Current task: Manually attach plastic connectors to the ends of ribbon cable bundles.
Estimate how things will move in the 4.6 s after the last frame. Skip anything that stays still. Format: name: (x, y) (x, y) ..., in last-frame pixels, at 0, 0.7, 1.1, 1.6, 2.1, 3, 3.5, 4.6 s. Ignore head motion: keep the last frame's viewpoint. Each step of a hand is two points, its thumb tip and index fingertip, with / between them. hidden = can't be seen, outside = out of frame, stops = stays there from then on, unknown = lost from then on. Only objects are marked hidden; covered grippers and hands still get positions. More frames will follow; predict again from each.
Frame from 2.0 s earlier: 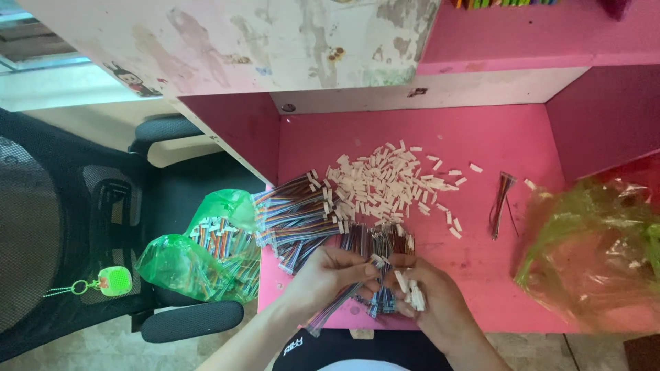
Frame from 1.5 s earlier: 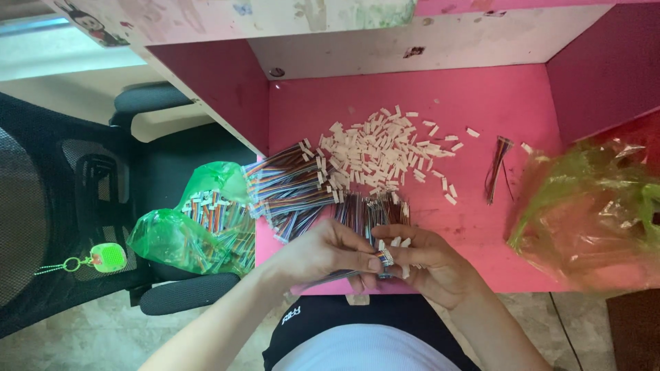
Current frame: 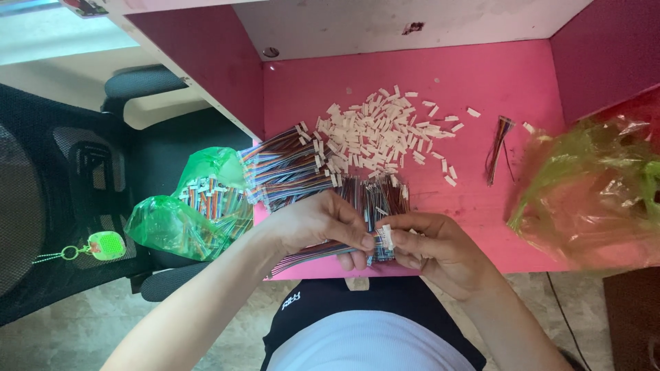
multicolored ribbon cable: (322, 253) (322, 250) (321, 248) (320, 252) (319, 250) (337, 232) (337, 230) hidden
white plastic connector: (387, 236) (388, 235) (386, 235) (383, 237) (380, 237) (384, 228) (378, 221) hidden
handful of white plastic connectors: hidden hidden (423, 233) (419, 236) (417, 235) (417, 230) (409, 227) (398, 257)
left hand: (370, 244)/(367, 250) (372, 242)/(368, 250) (371, 242)/(368, 251) (371, 247)/(367, 255) (369, 244)/(367, 251) (374, 237)/(366, 250) (371, 233)/(360, 241) (358, 242)/(364, 228)
right hand: (400, 234)/(382, 227) (400, 232)/(383, 227) (397, 238)/(384, 228) (393, 236)/(381, 230) (389, 239)/(380, 232) (386, 233)/(383, 227) (383, 225)/(379, 222) (385, 229)/(378, 245)

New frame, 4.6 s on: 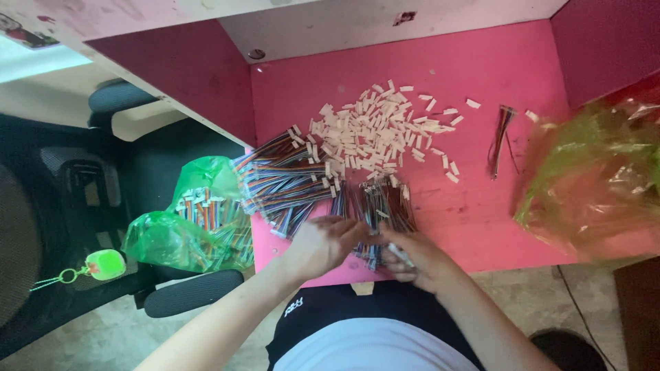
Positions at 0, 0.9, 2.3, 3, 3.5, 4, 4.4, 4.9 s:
multicolored ribbon cable: hidden (352, 253) (335, 264) (324, 259) (321, 260) (322, 260) (320, 256) (319, 254)
white plastic connector: hidden hidden (393, 234) (391, 243) (388, 241) (389, 247) (387, 242) (382, 234)
handful of white plastic connectors: (401, 255) hidden (421, 250) (428, 257) (427, 250) (425, 244) (424, 239) (417, 238)
left hand: (358, 242)/(363, 228) (381, 216)/(389, 217) (378, 245)/(383, 252) (370, 253)/(371, 261) (370, 252)/(370, 258) (371, 257)/(370, 267) (373, 252)/(369, 260) (374, 245)/(369, 252)
right hand: (386, 226)/(380, 243) (408, 211)/(396, 225) (403, 234)/(387, 227) (407, 241)/(388, 235) (401, 241)/(385, 234) (402, 246)/(387, 236) (400, 244)/(389, 236) (385, 241)/(382, 234)

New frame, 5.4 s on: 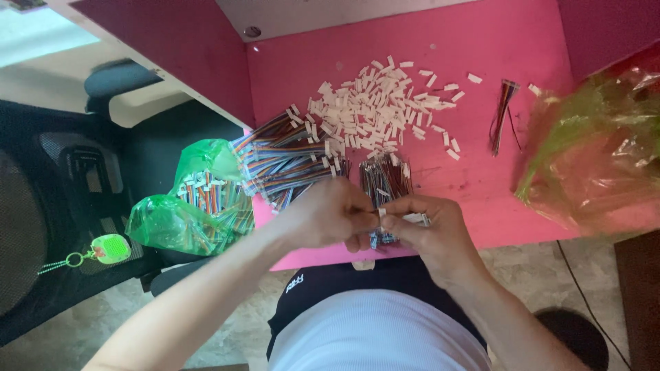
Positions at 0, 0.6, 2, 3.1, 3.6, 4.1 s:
multicolored ribbon cable: (330, 220) (339, 219) (322, 208) hidden hidden hidden
handful of white plastic connectors: (417, 218) (418, 215) (410, 231) (410, 255) (409, 240) hidden
left hand: (374, 222)/(365, 235) (375, 222)/(366, 220) (364, 217)/(363, 204) (376, 227)/(381, 224) (372, 187)/(384, 195) (374, 173)/(383, 181)
right hand: (384, 224)/(381, 217) (390, 213)/(386, 207) (385, 202)/(378, 200) (389, 232)/(395, 244) (384, 250)/(394, 257) (394, 235)/(389, 241)

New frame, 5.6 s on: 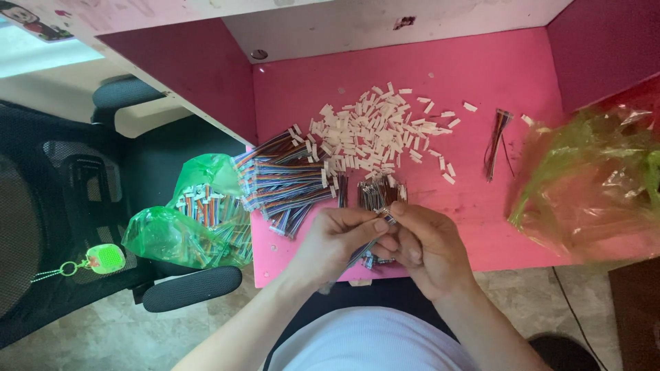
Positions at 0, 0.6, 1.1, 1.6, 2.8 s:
multicolored ribbon cable: (358, 254) (345, 263) (344, 261) (327, 255) (325, 246)
handful of white plastic connectors: hidden (411, 246) (419, 249) (428, 254) (425, 232)
left hand: (380, 225)/(393, 231) (376, 245)/(385, 250) (375, 240)/(386, 245) (369, 246)/(372, 255) (374, 240)/(368, 250)
right hand: (403, 207)/(402, 231) (398, 226)/(388, 221) (394, 230)/(376, 235) (401, 238)/(388, 235) (388, 238)/(382, 233)

